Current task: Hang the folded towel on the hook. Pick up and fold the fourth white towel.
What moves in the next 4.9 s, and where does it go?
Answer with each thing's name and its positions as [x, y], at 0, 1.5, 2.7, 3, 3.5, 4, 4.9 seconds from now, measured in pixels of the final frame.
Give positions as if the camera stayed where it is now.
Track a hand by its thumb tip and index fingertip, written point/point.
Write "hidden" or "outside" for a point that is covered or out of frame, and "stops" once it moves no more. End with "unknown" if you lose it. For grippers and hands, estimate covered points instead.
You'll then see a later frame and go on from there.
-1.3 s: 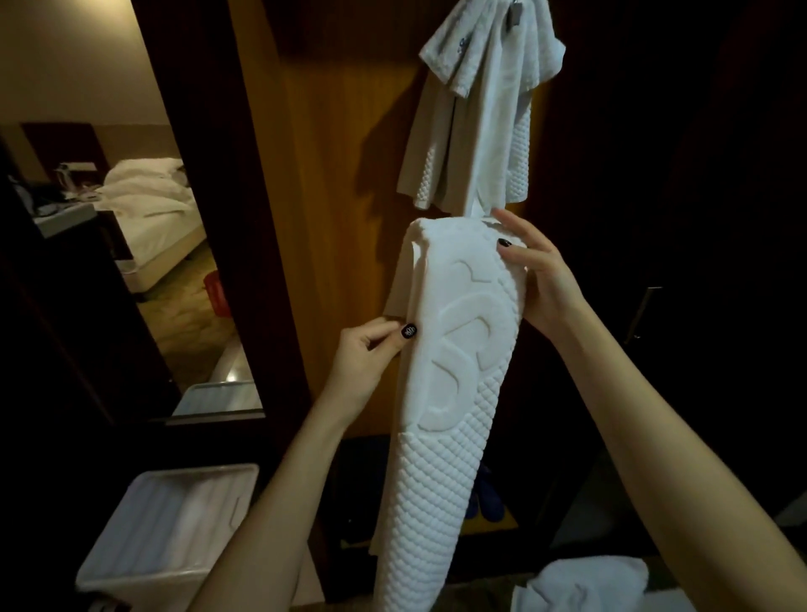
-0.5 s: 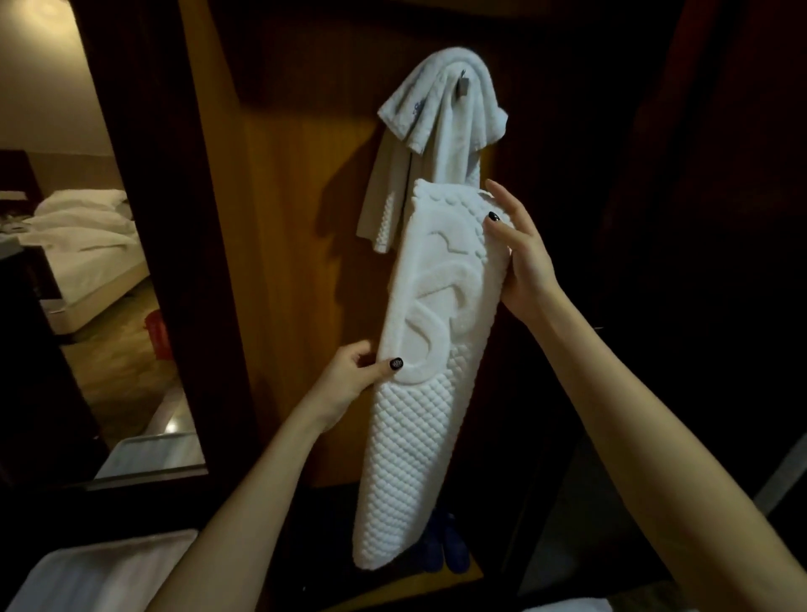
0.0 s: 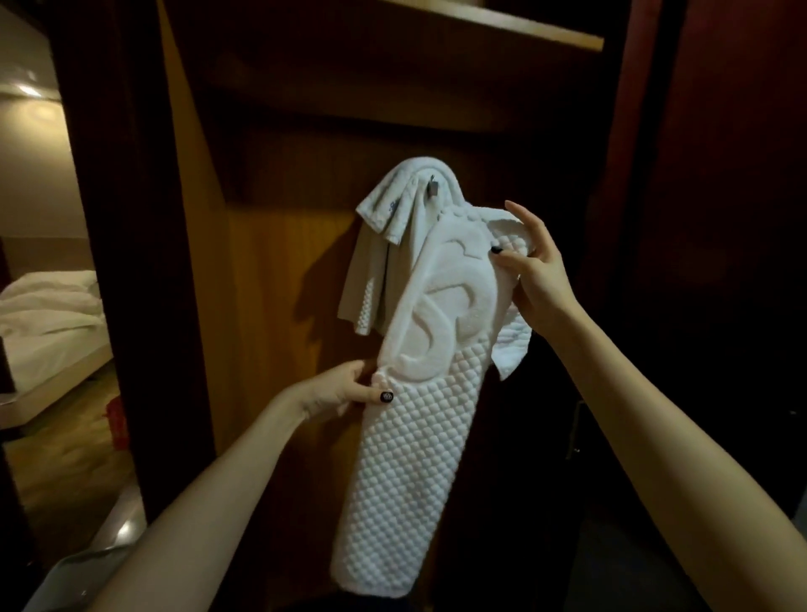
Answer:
white quilted towel with embossed logo: [435, 341] [401, 133] [412, 148] [414, 140] [398, 166] [387, 245] [390, 297]
left hand: [393, 398]/[400, 381] [354, 117]/[359, 123] [382, 180]/[379, 165] [373, 153]/[366, 163] [353, 193]/[357, 183] [363, 274]/[362, 283] [449, 464]/[441, 440]
right hand: [491, 259]/[499, 209] [470, 134]/[472, 137] [437, 164]/[437, 160] [435, 151]/[433, 147] [490, 188]/[476, 186] [449, 280]/[447, 274] [505, 479]/[505, 464]

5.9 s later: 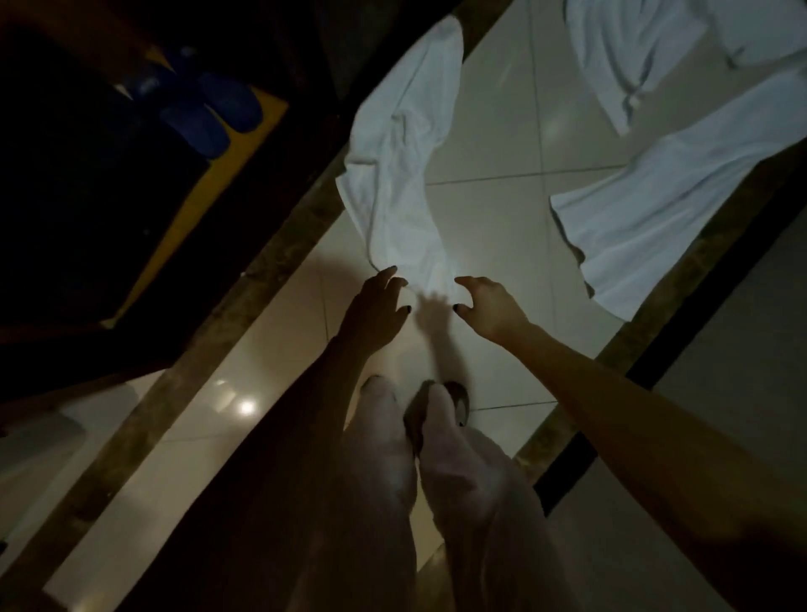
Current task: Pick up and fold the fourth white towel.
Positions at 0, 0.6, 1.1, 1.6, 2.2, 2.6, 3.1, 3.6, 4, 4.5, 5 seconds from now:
white waffle towel with embossed logo: [398, 158] [398, 158] [400, 236] hidden hidden hidden hidden hidden hidden hidden hidden
left hand: [407, 306]/[401, 279] [418, 302]/[417, 277] [417, 307]/[413, 286] [423, 147]/[402, 169] unknown
right hand: [457, 305]/[460, 277] [436, 309]/[439, 288] [438, 290]/[436, 293] [550, 140]/[565, 143] unknown

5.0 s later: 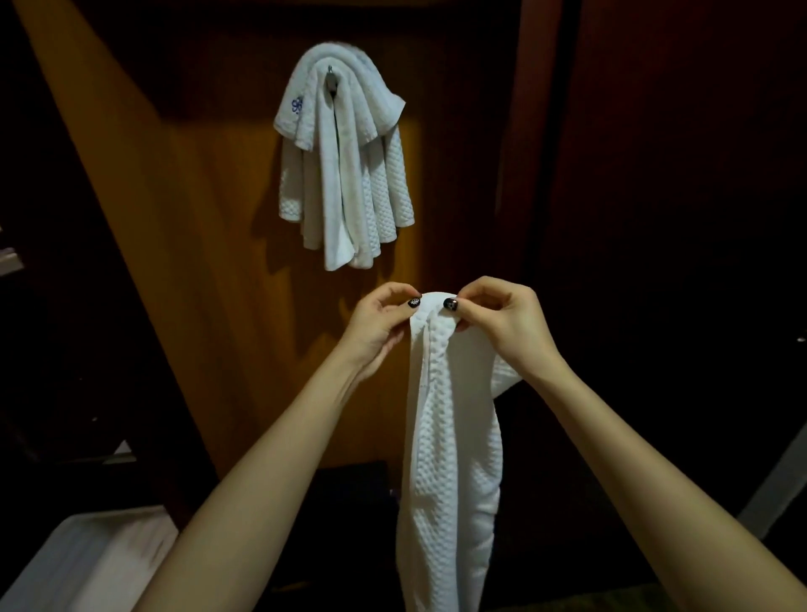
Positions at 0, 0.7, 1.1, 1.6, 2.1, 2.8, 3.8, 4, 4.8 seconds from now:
white waffle towel with embossed logo: [451, 454] [468, 477] [432, 453] [412, 462] [440, 455] [428, 458] [425, 456] [428, 464] [404, 436]
left hand: [420, 306]/[420, 296] [470, 321]/[472, 315] [414, 276]/[410, 274] [343, 318]/[339, 318] [344, 330]/[351, 330] [377, 316]/[376, 317] [415, 272]/[427, 268] [425, 291]/[434, 274] [389, 262]/[397, 242]
right hand: [449, 302]/[454, 310] [478, 300]/[480, 310] [489, 355]/[493, 356] [484, 320]/[506, 327] [481, 326]/[488, 308] [499, 329]/[478, 296] [425, 287]/[433, 287] [425, 293]/[436, 294] [437, 291]/[466, 296]

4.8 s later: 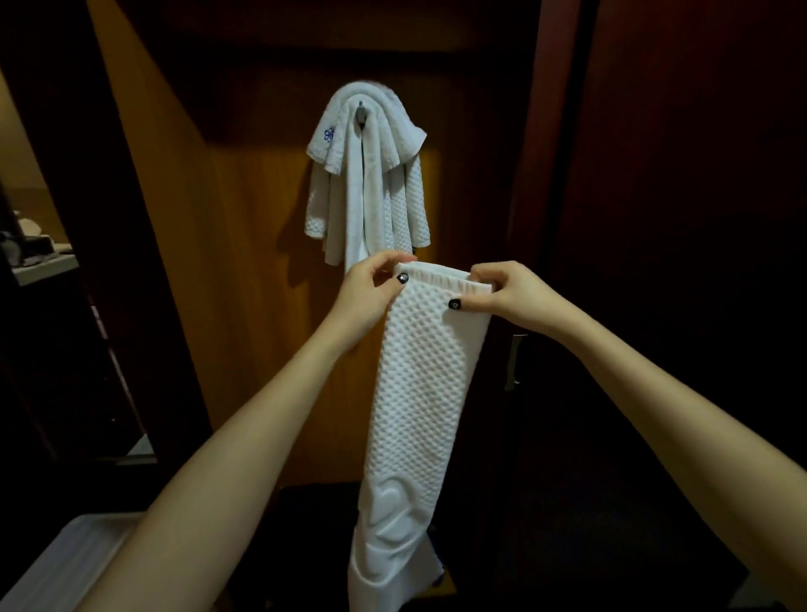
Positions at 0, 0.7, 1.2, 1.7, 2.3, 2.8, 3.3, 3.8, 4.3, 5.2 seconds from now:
white waffle towel with embossed logo: [414, 435] [441, 438] [455, 414] [413, 391] [433, 401] [478, 435] [498, 407] [486, 401] [472, 388] [441, 424]
left hand: [407, 274]/[416, 256] [427, 278]/[416, 254] [460, 286]/[446, 255] [412, 234]/[399, 203] [394, 270]/[417, 278] [441, 367]/[434, 355] [470, 343]/[456, 373] [443, 329]/[447, 307] [455, 338]/[441, 326] [414, 290]/[412, 291]
right hand: [450, 302]/[476, 307] [447, 239]/[485, 255] [486, 206]/[494, 183] [431, 312]/[419, 305] [441, 277]/[490, 224] [507, 269]/[510, 242] [530, 245]/[526, 221] [530, 246]/[537, 225] [501, 238]/[503, 219] [486, 321]/[505, 283]

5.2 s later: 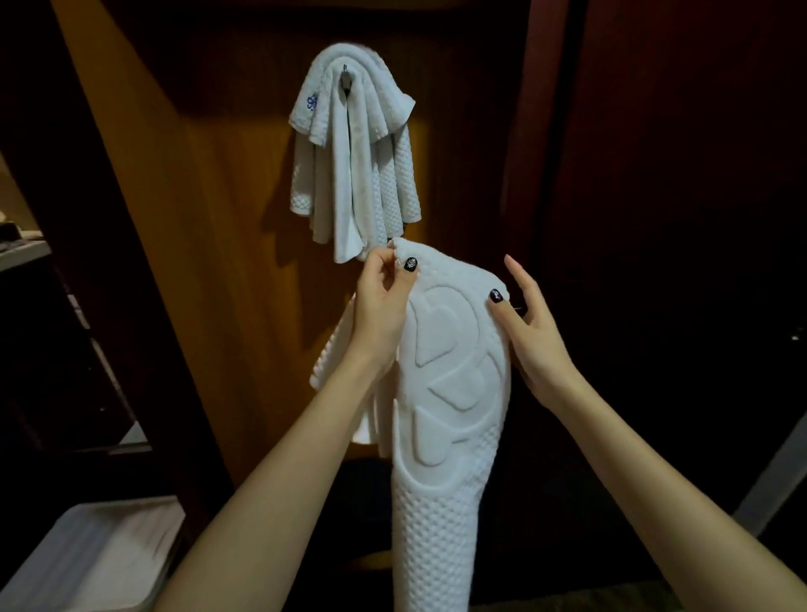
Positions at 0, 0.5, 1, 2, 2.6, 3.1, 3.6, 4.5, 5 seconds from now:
white waffle towel with embossed logo: [444, 397] [459, 372] [481, 378] [479, 371] [472, 355] [461, 414] [464, 375] [485, 402] [483, 404]
left hand: [412, 264]/[411, 264] [434, 255]/[416, 237] [444, 325]/[434, 326] [439, 281]/[439, 270] [446, 293]/[440, 305] [455, 287]/[461, 294] [433, 305]/[423, 303] [442, 418]/[445, 394] [421, 433]/[419, 441]
right hand: [487, 293]/[505, 253] [487, 260]/[495, 227] [507, 242]/[509, 218] [539, 214]/[540, 202] [510, 204]/[512, 183] [503, 317]/[517, 278] [483, 263]/[484, 243] [513, 258]/[511, 242] [525, 258]/[521, 244]

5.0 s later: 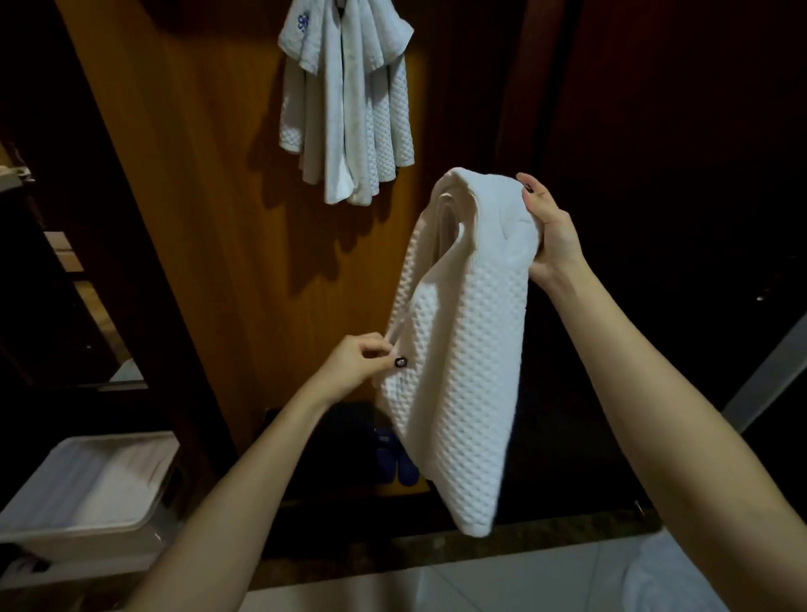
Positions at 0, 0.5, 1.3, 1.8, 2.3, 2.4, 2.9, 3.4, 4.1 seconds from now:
white waffle towel with embossed logo: [464, 334] [472, 334] [462, 323] [467, 286] [476, 245] [471, 250] [489, 249] [490, 259] [480, 297]
left hand: [405, 360]/[403, 367] [416, 398]/[426, 366] [398, 390]/[400, 368] [363, 352]/[381, 337] [418, 359]/[420, 366] [423, 361]/[413, 374] [343, 320]/[345, 314] [429, 337]/[434, 341] [488, 316]/[485, 298]
right hand: [513, 195]/[512, 182] [533, 207]/[537, 195] [545, 216]/[548, 207] [556, 208]/[562, 198] [541, 178]/[546, 168] [540, 180]/[545, 170] [563, 192]/[571, 182] [550, 165]/[554, 151] [523, 183]/[526, 167]

